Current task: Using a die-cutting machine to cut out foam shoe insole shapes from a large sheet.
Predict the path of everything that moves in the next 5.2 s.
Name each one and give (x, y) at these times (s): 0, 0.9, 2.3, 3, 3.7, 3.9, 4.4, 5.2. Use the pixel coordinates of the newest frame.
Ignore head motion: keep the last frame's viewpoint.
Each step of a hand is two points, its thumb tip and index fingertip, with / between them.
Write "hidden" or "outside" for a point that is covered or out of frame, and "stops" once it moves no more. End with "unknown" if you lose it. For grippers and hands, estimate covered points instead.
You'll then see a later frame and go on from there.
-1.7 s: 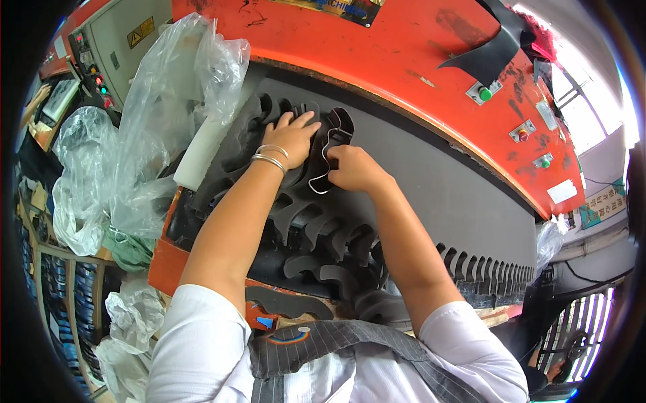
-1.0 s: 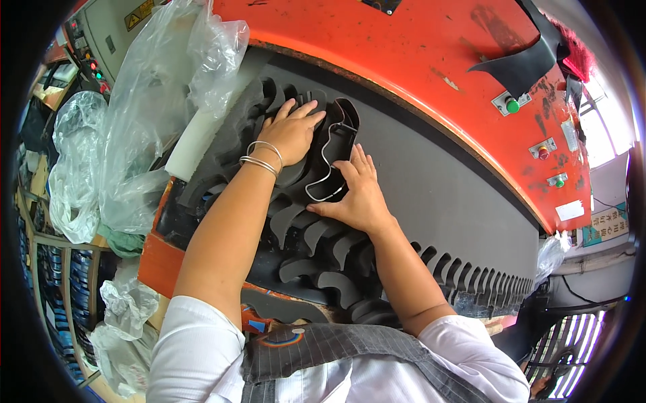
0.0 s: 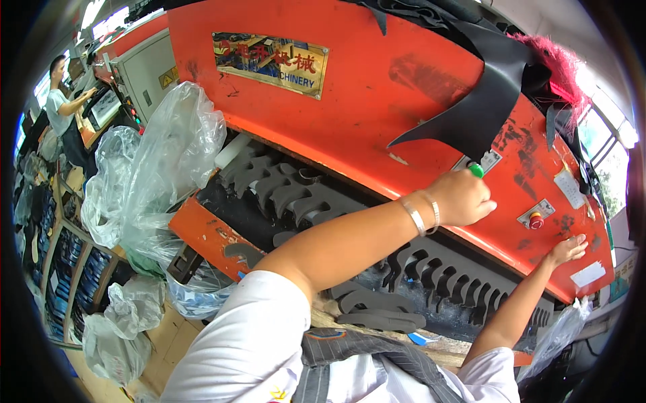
wavy metal cutting die: (308, 174) hidden (301, 176) (328, 158) (320, 196) (318, 194) (316, 201) (316, 201)
large dark gray foam sheet: (394, 237) (394, 237) (394, 237) (394, 237) (373, 234) (370, 233) (388, 243) (407, 291)
orange-edged sliding cutting table: (348, 307) (334, 299) (307, 328) (307, 328) (307, 328) (307, 328) (322, 331) (360, 340)
left hand: (488, 208)/(473, 207) (265, 264)/(262, 251) (291, 202)/(283, 196) (292, 197)/(286, 195) (303, 183)/(311, 169) (301, 181)/(309, 167) (303, 175)/(305, 163) (415, 253)/(394, 254)
right hand: (577, 233)/(585, 239) (376, 319)/(384, 312) (302, 192)/(309, 182) (318, 182)/(319, 174) (299, 238)/(323, 209) (301, 235)/(322, 207) (310, 249)/(334, 197) (529, 286)/(545, 280)

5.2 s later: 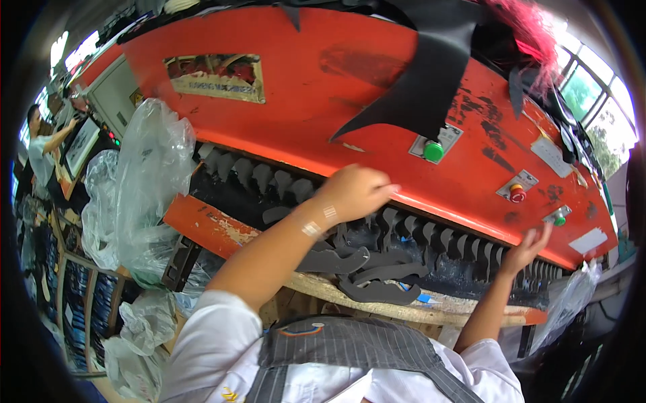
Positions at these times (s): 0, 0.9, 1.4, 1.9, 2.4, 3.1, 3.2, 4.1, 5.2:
wavy metal cutting die: (302, 162) (302, 162) (302, 162) (302, 162) (311, 165) (330, 168) (332, 170) (321, 178) (321, 178)
large dark gray foam sheet: (394, 222) (394, 222) (394, 222) (394, 222) (394, 222) (353, 186) (353, 187) (394, 225) (394, 225)
orange-edged sliding cutting table: (353, 287) (360, 268) (358, 270) (314, 298) (314, 298) (314, 298) (314, 298) (314, 298) (420, 304)
wavy gray foam cutout: (328, 262) (341, 227) (341, 251) (307, 298) stops
left hand: (395, 190)/(376, 195) (312, 249)/(305, 243) (317, 255)/(307, 252) (306, 187)/(300, 178) (307, 180)/(303, 171) (316, 162)/(322, 150) (315, 161)/(319, 148) (342, 168)/(341, 164) (315, 291)/(303, 284)
right hand: (531, 229)/(547, 222) (350, 297)/(368, 276) (366, 293)/(379, 280) (336, 192)/(338, 180) (317, 166)/(318, 170) (322, 205)/(338, 170) (314, 210)/(332, 177) (452, 231)/(484, 208) (358, 330)/(363, 300)

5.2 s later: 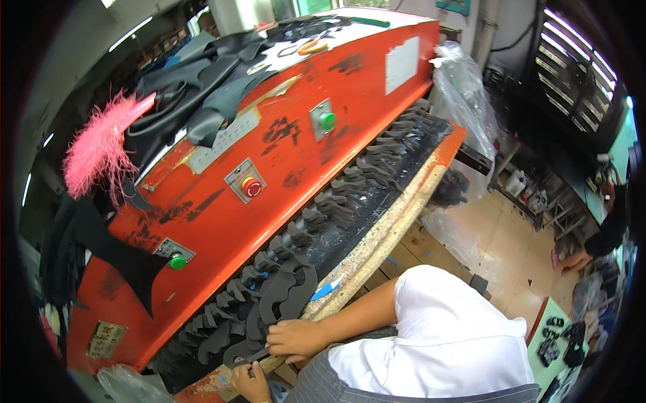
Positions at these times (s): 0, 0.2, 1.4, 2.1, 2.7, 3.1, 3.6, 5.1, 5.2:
wavy metal cutting die: (211, 283) (211, 283) (211, 283) (191, 256) (213, 280) (207, 286) (206, 308) hidden hidden
large dark gray foam sheet: (308, 227) (308, 227) (308, 227) (308, 227) (295, 230) (289, 241) (262, 235) stops
orange-edged sliding cutting table: (338, 282) (348, 275) (297, 353) (297, 353) (297, 353) (297, 353) (297, 353) (284, 304) (283, 307)
wavy gray foam cutout: hidden hidden hidden hidden hidden hidden (275, 331) (244, 305) (266, 296)
left hand: (258, 364)/(251, 366) (254, 364)/(254, 371) (202, 324)/(198, 326) (202, 296)/(200, 291) (197, 293)/(189, 282) (198, 293)/(190, 281) (191, 298)/(188, 293) (250, 337)/(248, 336) (249, 336)/(248, 337)
right hand: (293, 362)/(271, 351) (297, 350)/(279, 321) (206, 320)/(203, 310) (188, 288)/(187, 286) (228, 318)/(213, 291) (227, 317)/(214, 291) (237, 274)/(225, 233) (289, 275)/(278, 274) (304, 269)/(294, 264)

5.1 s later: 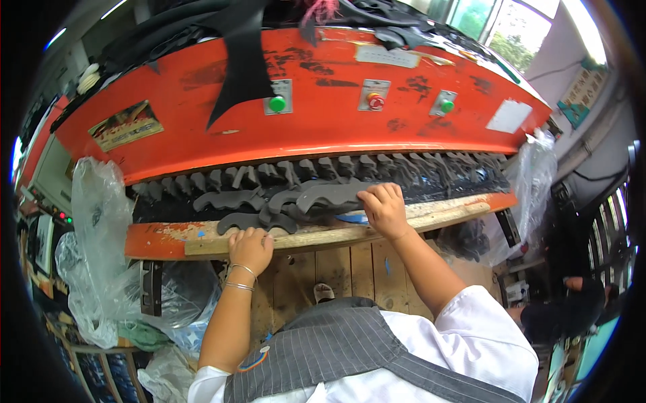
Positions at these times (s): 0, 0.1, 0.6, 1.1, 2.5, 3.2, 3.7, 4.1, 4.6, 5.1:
wavy metal cutting die: hidden hidden hidden (246, 139) (262, 156) hidden hidden hidden hidden hidden
large dark gray foam sheet: (328, 168) (328, 168) (328, 168) (328, 168) (298, 158) (213, 233) stops
orange-edged sliding cutting table: (323, 230) (324, 230) (318, 230) (219, 225) stops
wavy gray foam cutout: (331, 193) (346, 202) (341, 203) (341, 203) (341, 203) (341, 203) hidden hidden hidden hidden
left hand: (270, 238)/(266, 237) (269, 237)/(265, 238) (272, 233)/(266, 236) (249, 169)/(242, 166) (246, 163)/(253, 152) (310, 90)/(305, 95) (337, 161)/(330, 169) (288, 315)/(292, 317) (349, 386)/(358, 376) (314, 402)/(322, 400)
right hand: (366, 202)/(361, 194) (372, 208)/(370, 198) (348, 245)/(354, 229) (253, 152)/(251, 144) (263, 193)/(265, 162) (454, 70)/(464, 67) (423, 129)/(432, 112) (294, 229)/(283, 205) (270, 270)/(260, 251) (307, 205)/(303, 184)

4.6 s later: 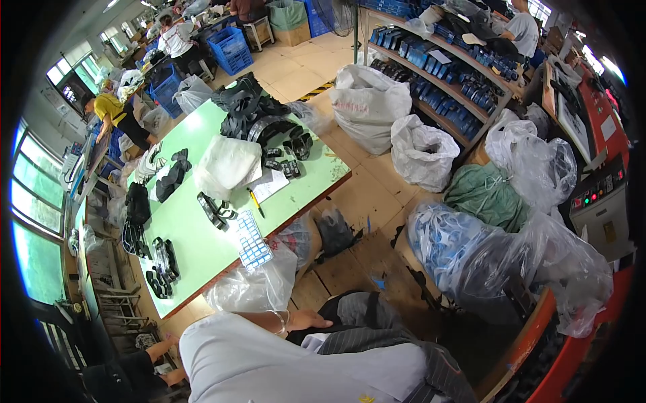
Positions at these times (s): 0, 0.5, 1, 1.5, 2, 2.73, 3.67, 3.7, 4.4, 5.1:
orange-edged sliding cutting table: (520, 348) (520, 348) (520, 348) (520, 348) (489, 366) (473, 352) (468, 351) (468, 353) (448, 367) (417, 386)
left hand: (330, 324)/(324, 330) (365, 307)/(353, 305) (363, 314)/(352, 314) (290, 301)/(301, 318) (322, 282)/(324, 296) (349, 266)/(343, 280) (342, 285)/(333, 290) (337, 285)/(327, 290) (237, 302)/(238, 303) (442, 278)/(437, 276)
right hand: (463, 367)/(476, 368) outside outside outside (429, 400)/outside (425, 390)/(439, 393) (415, 389)/(432, 395) (415, 388)/(433, 394) (421, 383)/(431, 389) (435, 358)/(444, 362)

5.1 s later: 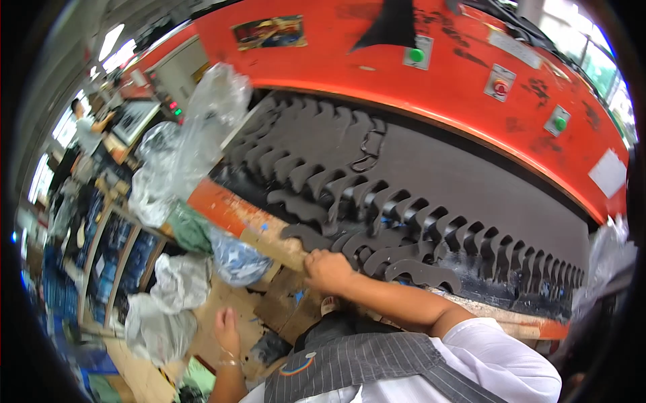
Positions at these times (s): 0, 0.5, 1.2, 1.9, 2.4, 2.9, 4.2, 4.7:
wavy metal cutting die: (370, 147) (359, 132) (377, 107) (386, 134) (384, 138) hidden hidden hidden
large dark gray foam sheet: (404, 176) (404, 176) (404, 176) (416, 168) (415, 176) (413, 165) stops
orange-edged sliding cutting table: (353, 272) (328, 257) (328, 257) (328, 257) (355, 255) (406, 205) (377, 229) (388, 235)
left hand: (228, 310)/(232, 311) (354, 166)/(351, 160) (366, 157)/(363, 143) (369, 140)/(376, 131) (369, 136)/(376, 127) (428, 81)/(422, 86) (369, 220)/(363, 220) (377, 225)/(366, 229)
right hand: (307, 281)/(313, 262) (317, 246)/(315, 242) (382, 111)/(378, 111) (370, 174)/(387, 144) (371, 170)/(388, 137) (581, 137)/(592, 145) (398, 254)/(411, 237) (404, 262)/(417, 248)

